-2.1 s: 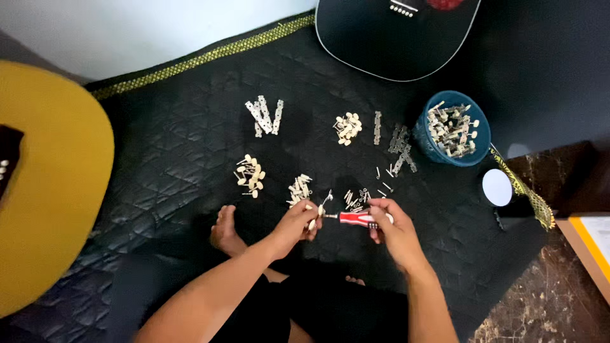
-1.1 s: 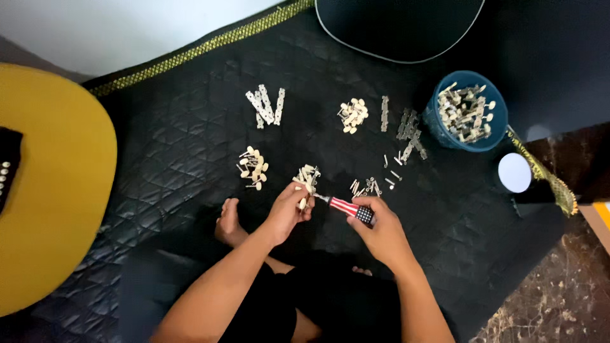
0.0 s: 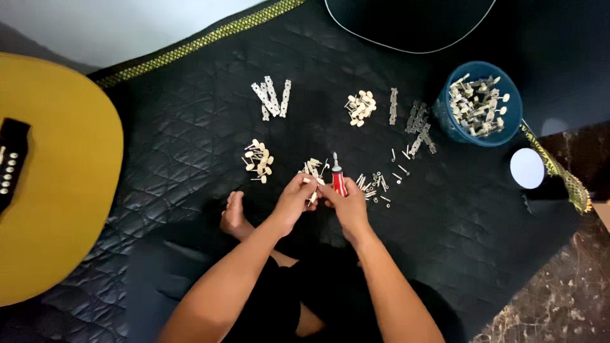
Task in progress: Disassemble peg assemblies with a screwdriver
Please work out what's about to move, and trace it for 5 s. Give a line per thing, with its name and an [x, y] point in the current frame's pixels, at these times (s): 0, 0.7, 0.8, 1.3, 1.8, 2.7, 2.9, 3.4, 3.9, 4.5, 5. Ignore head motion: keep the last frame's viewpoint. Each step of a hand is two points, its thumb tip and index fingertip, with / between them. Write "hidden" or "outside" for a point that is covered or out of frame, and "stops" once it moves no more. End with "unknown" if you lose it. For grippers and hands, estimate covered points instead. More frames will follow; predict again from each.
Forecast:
flag-patterned screwdriver: [338, 181] [342, 181] [341, 182] [337, 196] [337, 198] [333, 201] [336, 198] [345, 191] [340, 191] [340, 190] [343, 182]
metal tuner mounting plate: [317, 181] [324, 180] [324, 179] [310, 170] [311, 170] [312, 172] stops
cream-knobbed tuning peg: [308, 180] [324, 190] [322, 189] [299, 169] stops
cream-knobbed tuning peg: [313, 197] [317, 201] [317, 201] [297, 186] stops
left hand: [314, 182]/[317, 183] [318, 185]/[321, 181] [319, 184]/[322, 181] [304, 171]/[306, 175] stops
right hand: [320, 186]/[328, 185] [320, 189]/[328, 182] [321, 188]/[329, 181] [335, 203]/[336, 195] [335, 206]/[336, 195] [338, 213]/[334, 191] [334, 213]/[335, 191] [340, 202]/[354, 181] [351, 197]/[354, 181] [352, 192]/[352, 180] [351, 194]/[365, 169]

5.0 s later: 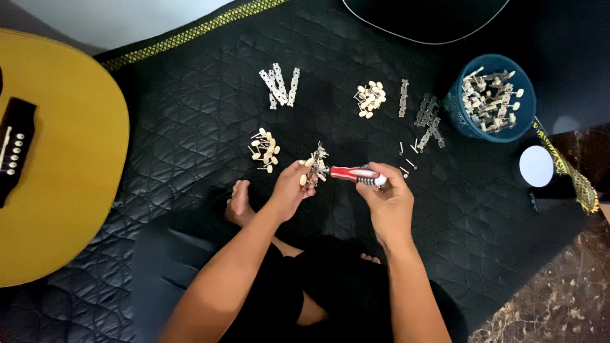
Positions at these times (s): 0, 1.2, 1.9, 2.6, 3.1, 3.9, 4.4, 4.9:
flag-patterned screwdriver: [352, 174] [360, 176] [358, 167] [350, 177] [348, 177] [303, 142] [355, 206] [344, 210]
metal tuner mounting plate: [315, 165] [313, 164] [311, 174] [329, 168] [291, 151] [275, 143] [311, 158] [313, 159]
cream-knobbed tuning peg: [309, 163] [311, 167] hidden hidden hidden [295, 155] [233, 141] [233, 141]
cream-knobbed tuning peg: [303, 180] [307, 182] [310, 183] [332, 192] hidden hidden [327, 179] hidden
left hand: [311, 164]/[312, 167] [308, 166]/[311, 168] [309, 174]/[309, 173] [327, 181]/[327, 170] [297, 159]/[292, 153] [284, 155]/[272, 146] [322, 169]/[317, 164] [312, 163]/[319, 159]
right hand: [359, 186]/[375, 162] [375, 183]/[370, 168] [376, 173]/[367, 163] [332, 178]/[336, 176] [341, 177]/[345, 174] [291, 151]/[293, 149] [335, 207]/[340, 193] [340, 219]/[340, 198]

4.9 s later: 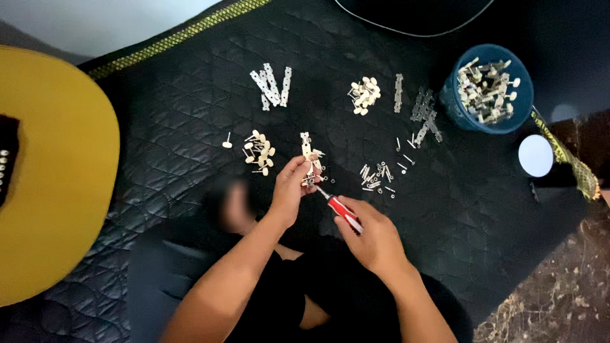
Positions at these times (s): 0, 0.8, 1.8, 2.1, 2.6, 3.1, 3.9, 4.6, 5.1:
flag-patterned screwdriver: [341, 210] [337, 208] [341, 201] [341, 199] [334, 197] [344, 197] [339, 201] [333, 193] [344, 187]
metal tuner mounting plate: [308, 158] [315, 161] [311, 150] [314, 152] [321, 158] [319, 153] [318, 162] [308, 152] [310, 151]
left hand: [308, 163]/[314, 159] [312, 166]/[320, 159] [316, 170]/[320, 156] [316, 170]/[319, 153] [316, 173]/[323, 160] [317, 172]/[317, 159] [311, 181]/[313, 170] [308, 173]/[311, 161] [308, 174]/[311, 163]
right hand: [337, 219]/[337, 198] [333, 216]/[332, 195] [340, 216]/[340, 195] [340, 213]/[342, 191] [337, 211]/[335, 190] [338, 211]/[342, 192] [339, 207]/[340, 189] [333, 204]/[334, 185] [347, 193]/[358, 171]

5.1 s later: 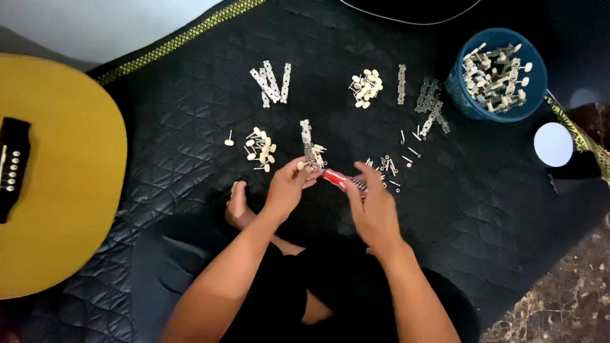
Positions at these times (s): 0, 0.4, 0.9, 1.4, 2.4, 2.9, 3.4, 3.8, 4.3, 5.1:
right hand: [342, 185]/[354, 163] [338, 187]/[340, 172] [336, 192]/[338, 178] [350, 179]/[355, 161] [352, 177]/[355, 163] [349, 177]/[358, 167] [351, 176]/[352, 162] [347, 177]/[353, 160] [341, 180]/[345, 161] [340, 189]/[343, 170]

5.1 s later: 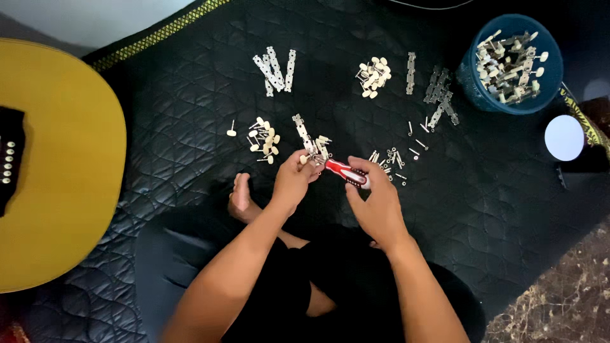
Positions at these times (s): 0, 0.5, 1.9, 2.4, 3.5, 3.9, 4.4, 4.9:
flag-patterned screwdriver: [344, 171] [360, 164] [343, 171] [345, 172] stops
right hand: [347, 182]/[350, 163] [362, 171]/[378, 154] [344, 178]/[355, 158] [350, 179]/[349, 163] [354, 177]/[356, 162] [344, 180]/[357, 152] [346, 181]/[350, 157] [349, 175]/[350, 165]

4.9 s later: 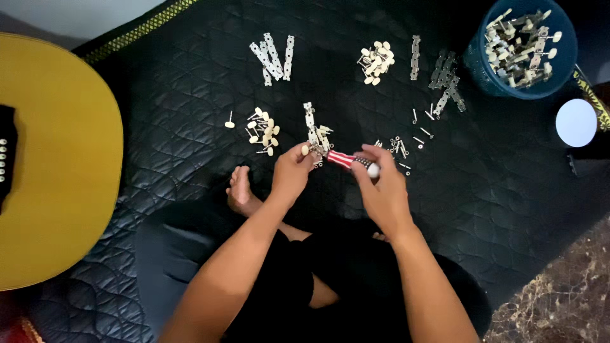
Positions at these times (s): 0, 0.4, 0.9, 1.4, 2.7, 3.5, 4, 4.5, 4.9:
flag-patterned screwdriver: [349, 162] [351, 156] [357, 152] [362, 150] [369, 177] [375, 169] [355, 176] [353, 176] [348, 181]
metal tuner mounting plate: [312, 129] [308, 132] [310, 132] [301, 128] [357, 143] [361, 145] [338, 162] [316, 149] [290, 95]
cream-knobbed tuning peg: [306, 150] [306, 152] [305, 152] [298, 148] [336, 162] [255, 136] stops
small tuner string post: hidden hidden hidden [315, 163] [300, 162] stops
left hand: [313, 154]/[311, 142] [316, 156]/[313, 146] [313, 156]/[311, 146] [310, 150]/[309, 144] [334, 160]/[341, 159] [269, 139]/[257, 138] [337, 165]/[338, 161] [316, 155]/[318, 154] [289, 109]/[285, 104]
right hand: [351, 167]/[351, 156] [362, 168]/[355, 159] [368, 158]/[368, 144] [378, 150]/[382, 138] [348, 159]/[351, 162] [357, 159]/[358, 161] [336, 171]/[339, 171] [332, 173]/[333, 166] [336, 180]/[336, 171]

